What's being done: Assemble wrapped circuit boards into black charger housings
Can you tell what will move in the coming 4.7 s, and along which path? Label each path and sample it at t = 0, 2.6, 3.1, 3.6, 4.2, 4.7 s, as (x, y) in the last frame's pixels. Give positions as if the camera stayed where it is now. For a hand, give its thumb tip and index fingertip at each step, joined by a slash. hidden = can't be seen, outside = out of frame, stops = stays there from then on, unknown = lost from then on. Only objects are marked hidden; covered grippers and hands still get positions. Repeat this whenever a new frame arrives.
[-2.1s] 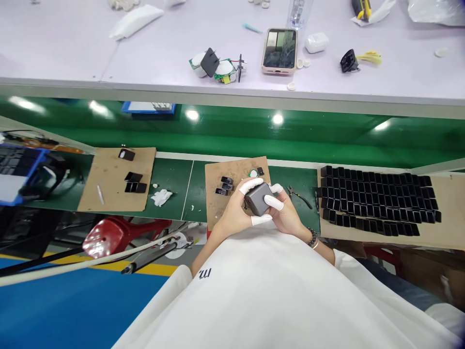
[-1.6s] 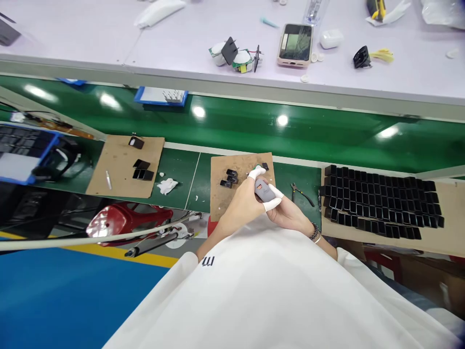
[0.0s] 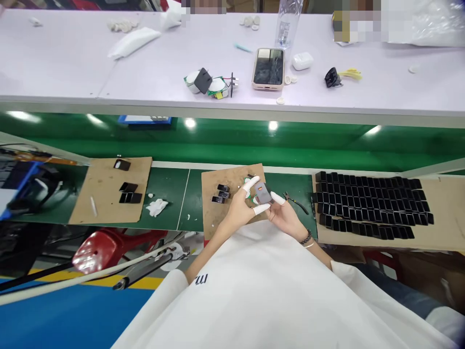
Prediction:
assembled black charger: (261, 194) (263, 142) (256, 152) stops
right hand: (267, 193)/(264, 193) (257, 151)/(260, 149) (272, 179)/(276, 175) (329, 225)/(338, 226) (328, 224)/(335, 227) (335, 227)/(340, 229)

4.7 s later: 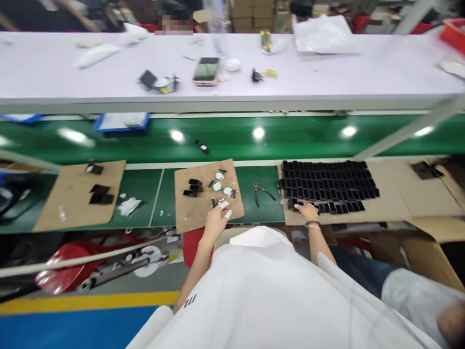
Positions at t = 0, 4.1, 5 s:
assembled black charger: (202, 146) (132, 167) (139, 172)
bunch of black housings: (296, 205) (179, 191) (179, 191)
right hand: (295, 206)/(301, 208) (138, 177)/(142, 172) (219, 173)/(221, 170)

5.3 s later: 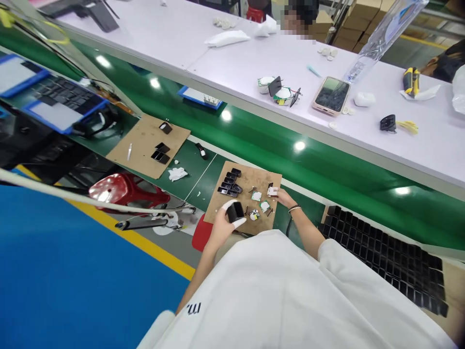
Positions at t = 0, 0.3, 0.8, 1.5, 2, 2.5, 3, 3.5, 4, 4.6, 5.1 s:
black charger housing: (235, 211) (249, 220) (252, 232) (264, 232) (277, 227) (268, 219) (263, 219) (263, 221) (262, 222) (259, 219) (257, 242)
wrapped circuit board with plug: (272, 191) (282, 201) (296, 238) (287, 252) (290, 236) (281, 235) (274, 232) (276, 251) (275, 247) (268, 219) (258, 228)
left hand: (244, 218)/(235, 201) (263, 236)/(252, 202) (260, 236)/(255, 215) (265, 241)/(257, 235) (279, 238)/(273, 227) (267, 232)/(261, 216) (259, 234)/(252, 219) (265, 231)/(257, 223) (264, 231)/(259, 225) (262, 233)/(261, 200) unknown
right hand: (272, 179)/(270, 177) (283, 207)/(278, 197) (297, 251)/(290, 227) (248, 266)/(315, 247) (254, 257)/(308, 222) (248, 264)/(293, 221) (249, 249)/(289, 218) (250, 278)/(310, 241) (249, 261)/(297, 238) (262, 231)/(270, 209) (277, 225)/(271, 210)

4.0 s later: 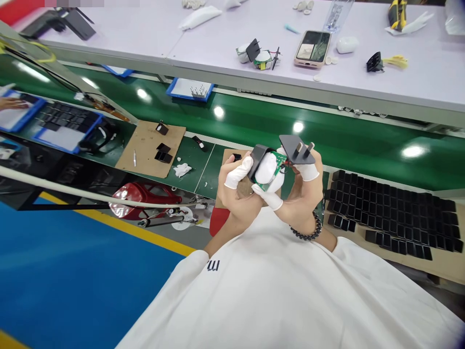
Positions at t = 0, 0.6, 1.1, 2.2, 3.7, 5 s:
black charger housing: (258, 163) (260, 177) (261, 194) (262, 176) (259, 180) (253, 179)
wrapped circuit board with plug: (268, 169) (268, 175) (260, 182) hidden hidden hidden
left hand: (262, 174)/(254, 162) (266, 190)/(260, 165) unknown
right hand: (251, 192)/(283, 149) (263, 182)/(267, 163) (275, 174)/(269, 165) (262, 176)/(265, 172) (258, 188)/(262, 169) (256, 185)/(253, 180)

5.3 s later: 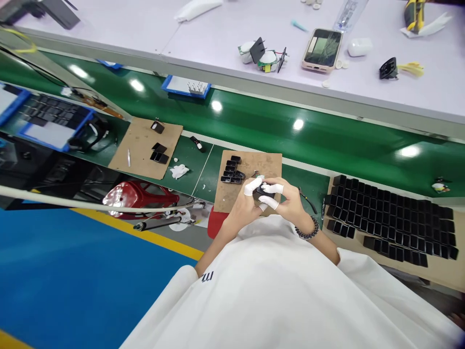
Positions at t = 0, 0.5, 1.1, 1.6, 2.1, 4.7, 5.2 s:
black charger housing: (260, 191) (277, 170) (265, 176) (260, 194) (258, 203) (202, 155) (201, 153)
wrapped circuit board with plug: (440, 185) (440, 185) (440, 185) (440, 185) (440, 185) (440, 185) (361, 144)
left hand: (267, 199)/(260, 180) (238, 202)/(230, 185) (264, 193)/(250, 168) (269, 203)/(256, 176) (261, 215)/(252, 188) (201, 151)/(199, 152) (216, 171)/(216, 174)
right hand: (259, 198)/(259, 194) (274, 167)/(274, 167) (269, 171)/(262, 176) (266, 184)/(259, 186) (260, 189)/(265, 190) (287, 181)/(283, 181) (342, 155)/(344, 158)

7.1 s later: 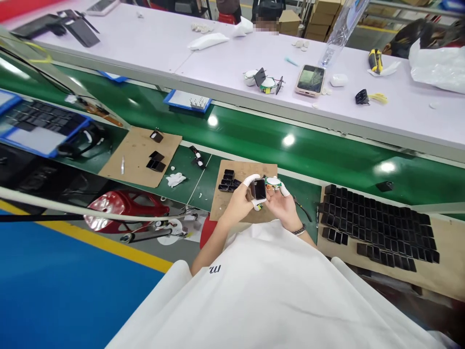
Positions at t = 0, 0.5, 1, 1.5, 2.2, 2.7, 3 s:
black charger housing: (258, 189) (257, 214) (274, 231) (296, 246) (320, 268) (331, 278) (332, 278)
wrapped circuit board with plug: (273, 182) (278, 264) hidden outside outside outside hidden
left hand: (264, 200)/(259, 177) (273, 229)/(263, 201) (293, 247)/(285, 213) (313, 265)/(305, 227) (331, 279)/(335, 250) (349, 297)/(346, 259) (348, 298)/(352, 261)
right hand: (281, 183)/(273, 188) (272, 230)/(283, 216) (298, 260)/(313, 247) (318, 275)/(336, 241) (339, 295)/(361, 269) (364, 316)/(406, 296) (365, 324)/(414, 298)

